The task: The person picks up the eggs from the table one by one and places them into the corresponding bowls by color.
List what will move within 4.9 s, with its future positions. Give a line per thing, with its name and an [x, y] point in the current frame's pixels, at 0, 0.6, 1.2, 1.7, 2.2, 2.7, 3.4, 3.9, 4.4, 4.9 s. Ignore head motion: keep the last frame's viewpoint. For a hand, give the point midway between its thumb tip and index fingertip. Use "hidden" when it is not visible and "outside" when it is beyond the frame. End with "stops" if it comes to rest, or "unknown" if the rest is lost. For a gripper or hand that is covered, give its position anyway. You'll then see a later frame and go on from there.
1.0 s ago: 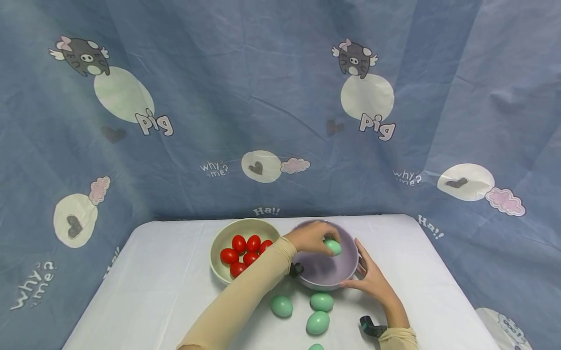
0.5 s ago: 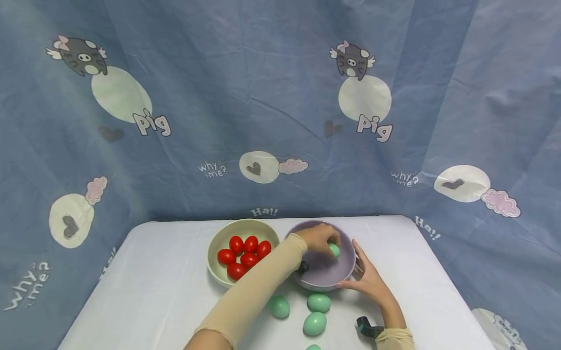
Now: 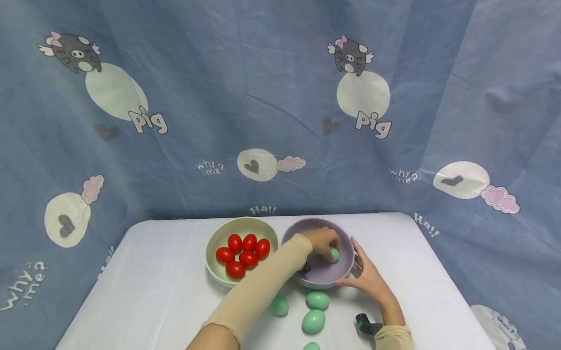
mint green egg: [279, 305] [279, 305] [279, 305] [279, 305] [279, 305] [279, 305] [279, 310] [280, 309] [280, 303] [286, 289]
left hand: [327, 255] [328, 253] [315, 246] [300, 253] [283, 275] [281, 302] [279, 311] [280, 310] [281, 304] [286, 291]

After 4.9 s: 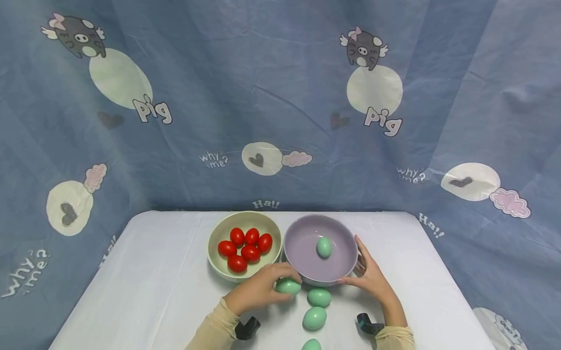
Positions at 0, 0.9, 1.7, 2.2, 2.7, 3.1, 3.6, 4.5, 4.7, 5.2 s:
mint green egg: [288, 286] [307, 253] [321, 237] [323, 235] [324, 237] [325, 239] [324, 240] [317, 241] stops
left hand: [288, 288] [305, 255] [319, 238] [318, 235] [318, 237] [318, 240] [318, 241] [304, 236] [298, 247] [284, 280]

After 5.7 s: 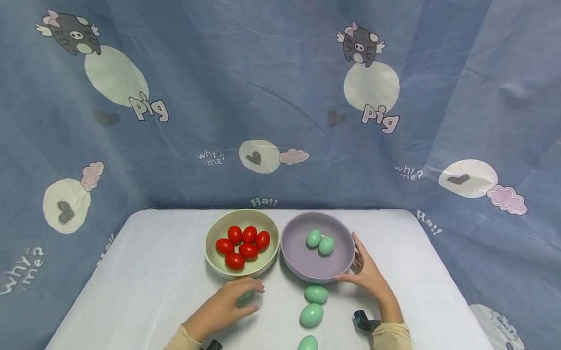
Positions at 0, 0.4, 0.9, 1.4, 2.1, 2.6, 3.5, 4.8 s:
mint green egg: [244, 295] [224, 302] [223, 300] [234, 300] [265, 294] [284, 272] [306, 241] [329, 232]
left hand: [253, 298] [231, 300] [225, 299] [235, 300] [262, 296] [279, 276] [298, 243] [311, 235]

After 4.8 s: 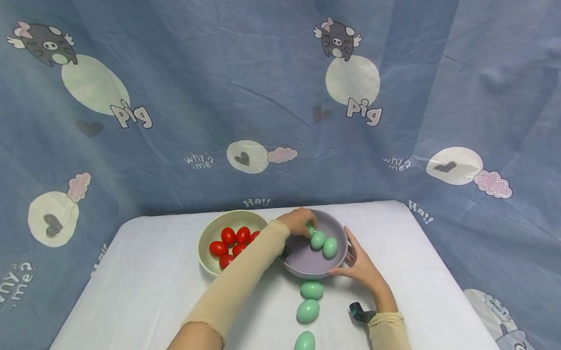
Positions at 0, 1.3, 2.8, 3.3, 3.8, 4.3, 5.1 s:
mint green egg: [310, 229] [289, 244] stops
left hand: [304, 232] [306, 230] [298, 300] [302, 330] [303, 349] outside [303, 338]

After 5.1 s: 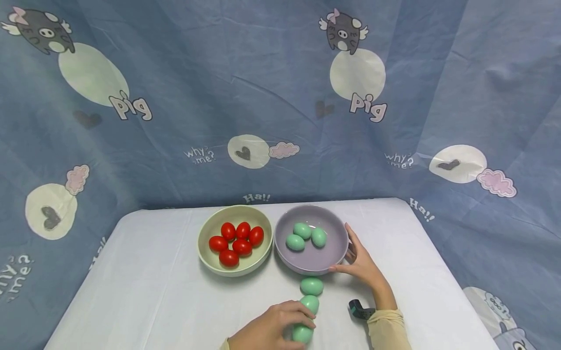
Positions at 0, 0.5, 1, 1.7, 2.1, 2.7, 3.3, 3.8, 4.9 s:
mint green egg: [302, 333] [302, 309] [303, 278] [317, 250] [326, 244] [336, 243] [334, 243] [333, 244] [320, 249]
left hand: [303, 335] [301, 314] [303, 280] [315, 253] [324, 248] [331, 249] [327, 248] [325, 249] [321, 243]

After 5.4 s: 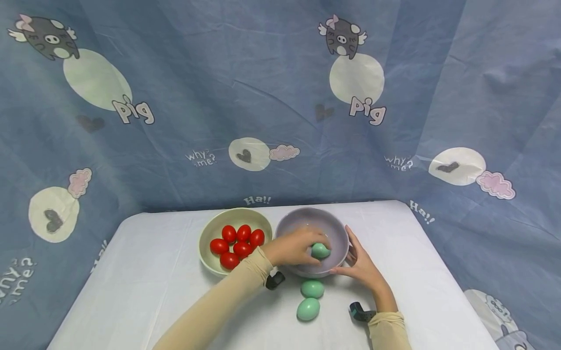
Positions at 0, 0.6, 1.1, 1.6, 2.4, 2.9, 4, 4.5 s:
mint green egg: [308, 309] [308, 309] [308, 309] [310, 320] [313, 327] [315, 320] [311, 263] [313, 244]
left hand: [317, 257] [310, 291] [305, 311] [307, 324] [311, 330] [312, 324] [308, 270] [311, 247]

